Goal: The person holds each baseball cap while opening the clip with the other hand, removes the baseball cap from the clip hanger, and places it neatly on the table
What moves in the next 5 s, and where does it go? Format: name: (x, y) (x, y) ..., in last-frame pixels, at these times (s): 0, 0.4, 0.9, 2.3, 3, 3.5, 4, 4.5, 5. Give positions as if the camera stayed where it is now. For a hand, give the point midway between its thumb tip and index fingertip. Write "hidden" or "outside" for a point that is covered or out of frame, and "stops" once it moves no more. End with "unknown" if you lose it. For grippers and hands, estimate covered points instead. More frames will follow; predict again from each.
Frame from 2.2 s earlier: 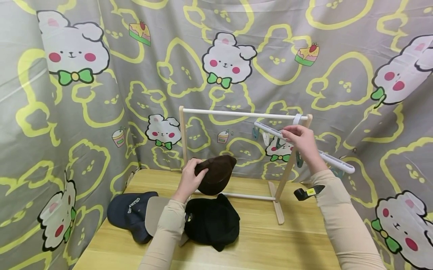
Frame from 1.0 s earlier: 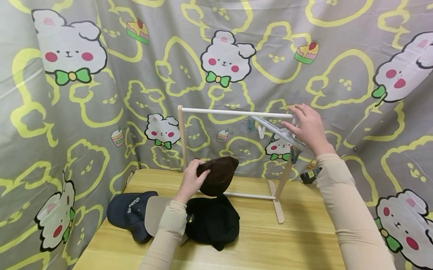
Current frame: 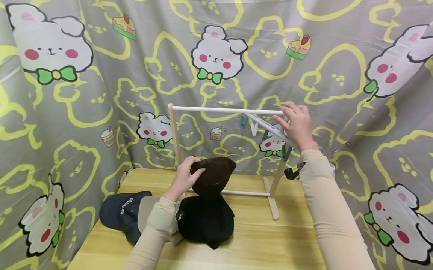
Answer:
brown baseball cap: (214, 176) (218, 180) (220, 182) (225, 197) (231, 206) (233, 208) (236, 209) (240, 210) (243, 211)
left hand: (203, 168) (206, 167) (211, 167) (230, 176) (240, 186) (243, 189) (248, 187) (252, 186) (255, 186)

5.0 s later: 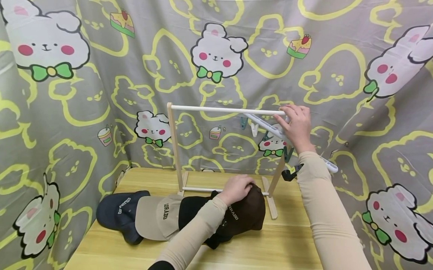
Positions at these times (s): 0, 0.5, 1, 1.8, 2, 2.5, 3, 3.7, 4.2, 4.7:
brown baseball cap: (242, 211) (245, 212) (246, 214) (246, 215) (246, 215) (245, 216) (245, 218) stops
left hand: (255, 186) (257, 188) (263, 192) (268, 200) (269, 201) (271, 202) (272, 205) (273, 208) stops

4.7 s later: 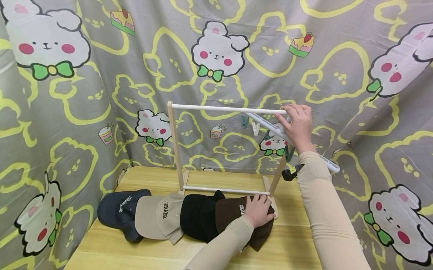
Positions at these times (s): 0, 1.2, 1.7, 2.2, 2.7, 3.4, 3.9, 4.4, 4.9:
left hand: (275, 210) (274, 212) (274, 215) (272, 219) (266, 221) (256, 222) (244, 219) (230, 213) (216, 205)

